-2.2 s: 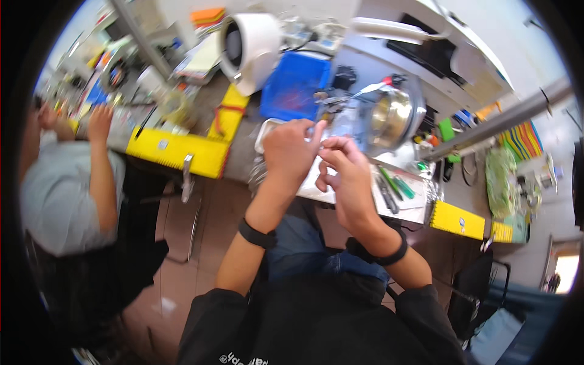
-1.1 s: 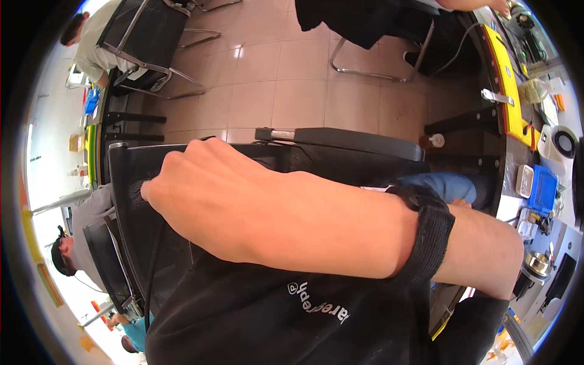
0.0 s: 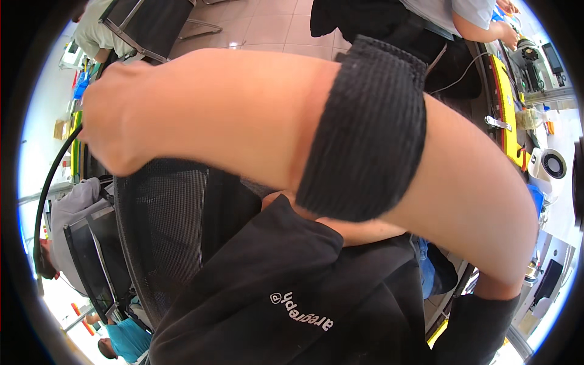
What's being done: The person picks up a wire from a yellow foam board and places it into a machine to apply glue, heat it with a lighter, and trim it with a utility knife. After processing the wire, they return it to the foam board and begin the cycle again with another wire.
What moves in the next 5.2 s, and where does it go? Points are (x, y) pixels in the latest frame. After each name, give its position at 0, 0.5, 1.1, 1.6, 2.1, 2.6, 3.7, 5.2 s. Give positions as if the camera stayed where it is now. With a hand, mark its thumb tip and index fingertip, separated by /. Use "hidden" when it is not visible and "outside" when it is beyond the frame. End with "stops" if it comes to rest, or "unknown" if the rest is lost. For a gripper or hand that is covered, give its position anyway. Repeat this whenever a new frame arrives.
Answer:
black cable: (43, 196) (143, 343) (134, 352) outside hidden hidden hidden hidden
left hand: (243, 160)/(241, 149) (119, 235)/(119, 220) (445, 205)/(441, 198) (461, 223)/(457, 214) (454, 199)/(452, 194) (491, 212)/(485, 210) (502, 190)/(498, 183) (470, 206)/(467, 201)
right hand: (108, 153)/(111, 146) (148, 306)/(144, 295) (164, 331)/(162, 319) (334, 236)/(335, 215) (465, 295)/(473, 286) (440, 324)/(439, 319) (427, 323)/(425, 319) (490, 295)/(491, 290)

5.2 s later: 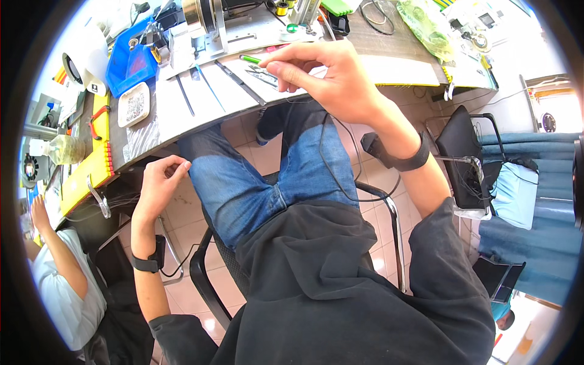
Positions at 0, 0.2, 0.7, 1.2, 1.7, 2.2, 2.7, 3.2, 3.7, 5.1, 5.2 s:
left hand: (187, 167)/(186, 169) (189, 191)/(187, 191) (202, 190)/(200, 187) (218, 218)/(221, 211) (210, 211)/(212, 209) (156, 160)/(156, 159) (168, 54)/(154, 62) (165, 57)/(159, 65) (162, 61)/(156, 64) (152, 25)/(149, 24) (152, 31)/(149, 28)
right hand: (276, 71)/(267, 68) (303, 111)/(305, 111) (348, 144)/(344, 142) (345, 169)/(339, 163) (339, 167)/(335, 161) (337, 141)/(336, 139) (156, 74)/(156, 81) (172, 29)/(169, 34) (171, 27)/(168, 32) (168, 37)/(163, 45) (169, 27)/(161, 35)

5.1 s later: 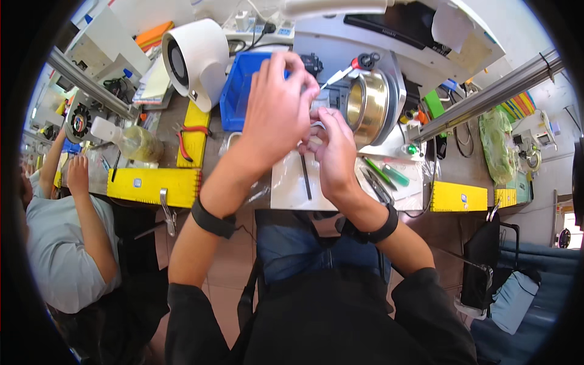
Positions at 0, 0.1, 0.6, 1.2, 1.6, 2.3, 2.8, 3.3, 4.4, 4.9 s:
short thin metal pin: hidden hidden hidden hidden hidden hidden hidden (312, 148) hidden (324, 144)
left hand: (310, 89)/(305, 84) (308, 97)/(306, 92) (308, 108)/(306, 103) (368, 38)/(367, 48) (358, 32)/(367, 50) (319, 78)/(321, 68) (313, 90)/(323, 83) (307, 108)/(316, 103) (297, 114)/(314, 110) (299, 121)/(311, 111)
right hand: (320, 113)/(310, 115) (326, 103)/(313, 105) (321, 102)/(311, 101) (316, 108)/(311, 109) (314, 120)/(310, 123) (316, 93)/(312, 96) (315, 91)/(313, 89) (321, 153)/(317, 147) (341, 183)/(333, 169) (343, 185)/(329, 168)

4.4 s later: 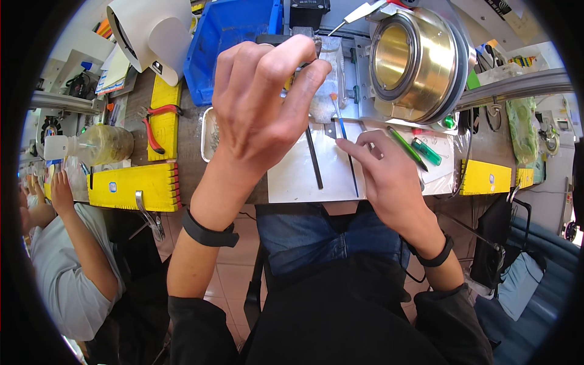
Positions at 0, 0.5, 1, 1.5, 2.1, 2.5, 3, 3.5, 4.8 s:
thin blue-handled brush: (347, 146) (347, 146) (361, 138) (369, 132) (385, 106) (377, 137) (348, 140) stops
small thin wire piece: hidden hidden (321, 58) (321, 55) (326, 45) stops
left hand: (299, 72)/(328, 64) (302, 83)/(323, 66) (310, 81)/(322, 66) (309, 82)/(320, 67) (302, 75)/(330, 66) (299, 72)/(330, 64) (300, 70)/(329, 63) (294, 72)/(326, 65) (296, 35)/(299, 34)
right hand: (363, 165)/(352, 147) (364, 166)/(346, 144) (361, 151)/(357, 124) (378, 144)/(371, 121) (410, 147)/(397, 114) (393, 167)/(385, 140) (443, 147)/(448, 122) (446, 146)/(455, 124) (452, 147)/(460, 131)

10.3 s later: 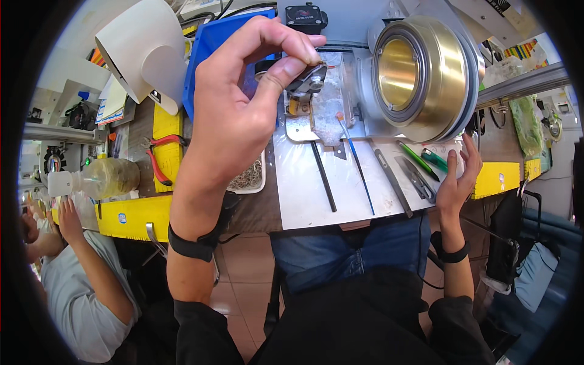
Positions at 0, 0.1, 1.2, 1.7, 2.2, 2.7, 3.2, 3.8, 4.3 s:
small thin wire piece: (328, 64) (328, 64) (330, 65) (328, 65) (324, 67) (321, 72) (325, 77) (308, 81) (322, 97)
right hand: (456, 152)/(465, 135) (455, 152)/(465, 135) (453, 152)/(464, 134) (452, 151)/(464, 134) (451, 150)/(462, 135) (432, 205)/(434, 179) (334, 73)/(318, 89) (328, 81)/(320, 85) (342, 87)/(329, 93)

